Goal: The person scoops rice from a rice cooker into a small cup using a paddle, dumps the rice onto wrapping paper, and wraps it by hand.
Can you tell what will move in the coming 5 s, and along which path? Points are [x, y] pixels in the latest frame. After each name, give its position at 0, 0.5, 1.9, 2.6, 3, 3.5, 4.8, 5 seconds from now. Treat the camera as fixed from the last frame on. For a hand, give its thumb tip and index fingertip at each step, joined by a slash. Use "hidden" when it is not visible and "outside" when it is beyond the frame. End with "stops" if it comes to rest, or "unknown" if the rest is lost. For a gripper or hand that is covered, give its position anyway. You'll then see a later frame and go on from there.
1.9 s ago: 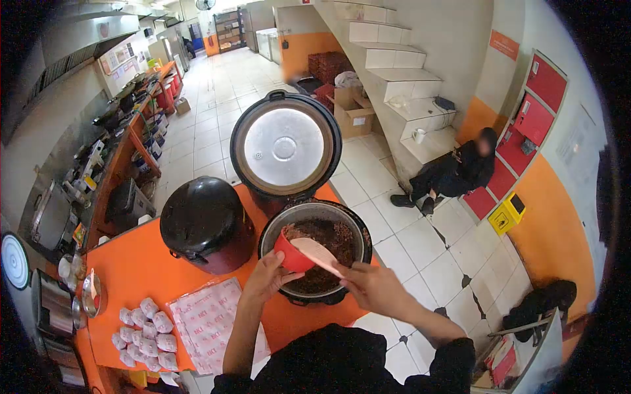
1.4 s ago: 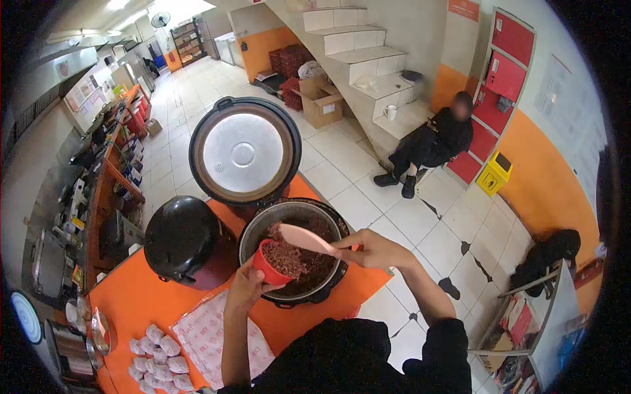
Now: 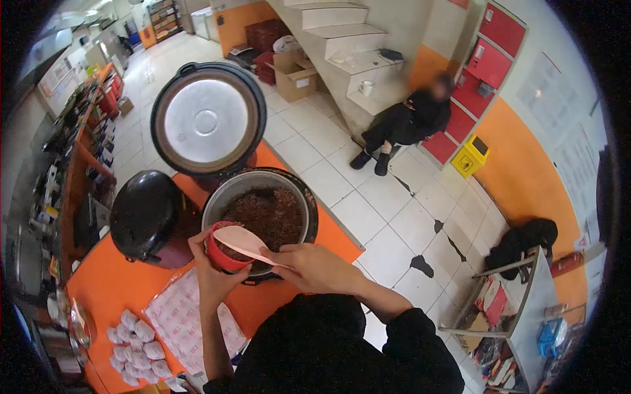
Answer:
small red cup: [227, 248] [224, 242] [216, 228] [186, 240] [197, 248] [194, 257] [217, 318] [220, 323]
pink rice paddle: [251, 247] [264, 228] [242, 236] [408, 158] [270, 226] [281, 237] stops
portion of red-brown rice: [230, 249] [227, 239] hidden [187, 240] [197, 248] [191, 256] [218, 317] [220, 322]
left hand: [250, 265]/[211, 231] [244, 258]/[203, 224] [242, 236]/[201, 211] [210, 250]/[169, 223] [216, 256]/[177, 228] [208, 263]/[163, 236] [216, 343]/[188, 316] [200, 342]/[191, 328]
right hand: [277, 270]/[264, 252] [279, 256]/[274, 249] [263, 267]/[252, 249] [414, 180]/[401, 182] [292, 228]/[290, 229] [344, 192]/[357, 180] [226, 303]/[208, 306] [227, 309]/[210, 315]

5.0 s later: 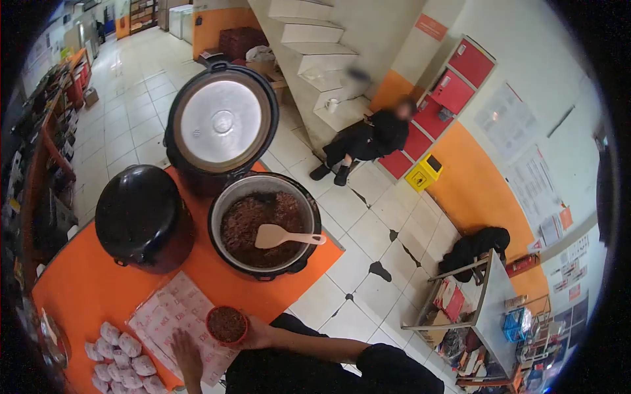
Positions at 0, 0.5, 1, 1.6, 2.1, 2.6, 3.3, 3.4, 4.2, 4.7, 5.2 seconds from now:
small red cup: [227, 325] [239, 313] [208, 301] [211, 307] [218, 291] [202, 307] [199, 315] [199, 314] [205, 314] [201, 313] [193, 316]
portion of red-brown rice: [227, 324] [235, 316] [199, 307] [208, 310] [215, 294] [199, 310] hidden hidden hidden hidden hidden
left hand: [197, 351]/[185, 336] [222, 328]/[202, 317] [220, 336]/[213, 323] [206, 350]/[191, 332] [225, 322]/[212, 302] [208, 351]/[194, 332] [204, 355]/[191, 338] [200, 355]/[188, 337] [209, 374]/[202, 361] [204, 369]/[200, 356] [202, 364]/[199, 356]
right hand: [235, 309]/[214, 319] [249, 304]/[225, 309] [206, 306]/[192, 299] [209, 316]/[206, 301] [234, 287]/[206, 285] [206, 299]/[195, 298] [199, 335]/[187, 309] stops

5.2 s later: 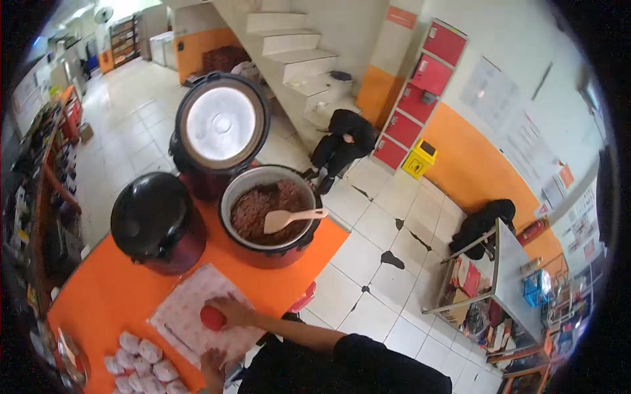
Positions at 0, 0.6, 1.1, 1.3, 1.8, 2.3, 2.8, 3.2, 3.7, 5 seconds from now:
small red cup: [212, 316] [207, 321] [232, 225] [268, 216] stops
printed wrapping paper sheet: [204, 317] [204, 317] [204, 317] [204, 317] [204, 317] [212, 322] [217, 319] [225, 323] stops
left hand: [225, 361]/[221, 353] [220, 336]/[215, 328] [216, 333]/[212, 326] [218, 332]/[215, 325] [217, 360]/[214, 352] [208, 356]/[209, 356] [194, 329]/[192, 332] [197, 332]/[194, 335] [229, 328]/[221, 311] [232, 326]/[221, 311]
right hand: [222, 330]/[208, 303] [220, 332]/[199, 306] [242, 233]/[247, 189] [252, 229]/[254, 194] [260, 333]/[240, 315] [253, 323]/[252, 320] [231, 291]/[232, 290] [234, 295]/[239, 294] [248, 292]/[255, 293] [207, 289]/[203, 287]

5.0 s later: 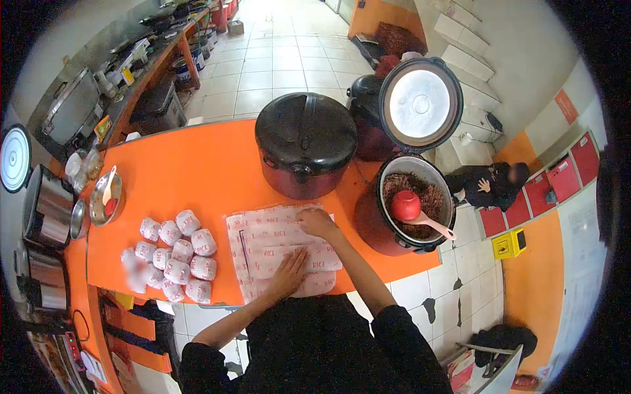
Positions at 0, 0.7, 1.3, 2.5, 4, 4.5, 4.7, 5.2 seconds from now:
printed wrapping paper sheet: [294, 260] [294, 266] [299, 262] [291, 263] [292, 270] [343, 246] [337, 252] [325, 272]
left hand: [304, 273]/[307, 255] [276, 272]/[278, 266] [300, 258]/[302, 245] [283, 276]/[284, 270] [285, 274]/[285, 266] [343, 246]/[342, 234] [344, 252]/[339, 235] [326, 252]/[335, 260]
right hand: [307, 228]/[303, 223] [320, 271]/[309, 263] [332, 244]/[334, 238] [317, 278]/[312, 267] [318, 268]/[312, 264] [368, 245]/[366, 240] [370, 252]/[370, 249] [350, 274]/[355, 271]

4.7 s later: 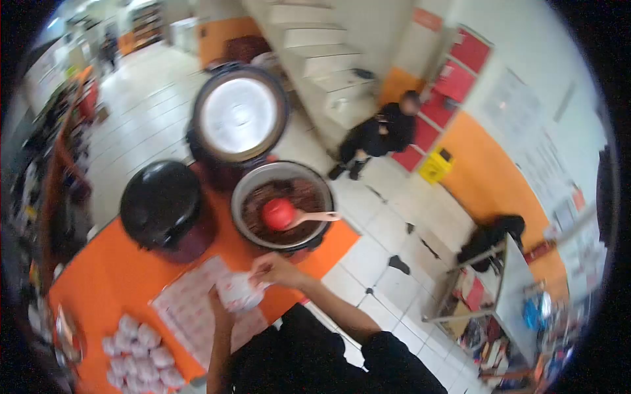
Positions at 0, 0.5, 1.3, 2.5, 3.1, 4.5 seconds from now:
printed wrapping paper sheet: [239, 291] [242, 313] [210, 301] [223, 297] [227, 299] [129, 296]
left hand: [238, 290]/[229, 277] [223, 299]/[239, 299] [205, 307]/[194, 295] [220, 294]/[208, 283] [228, 298]/[216, 284] [128, 277]/[127, 278]
right hand: [253, 281]/[252, 278] [248, 308]/[251, 304] [210, 311]/[222, 289] [229, 295]/[229, 286] [234, 295]/[232, 287] [337, 324]/[314, 310]

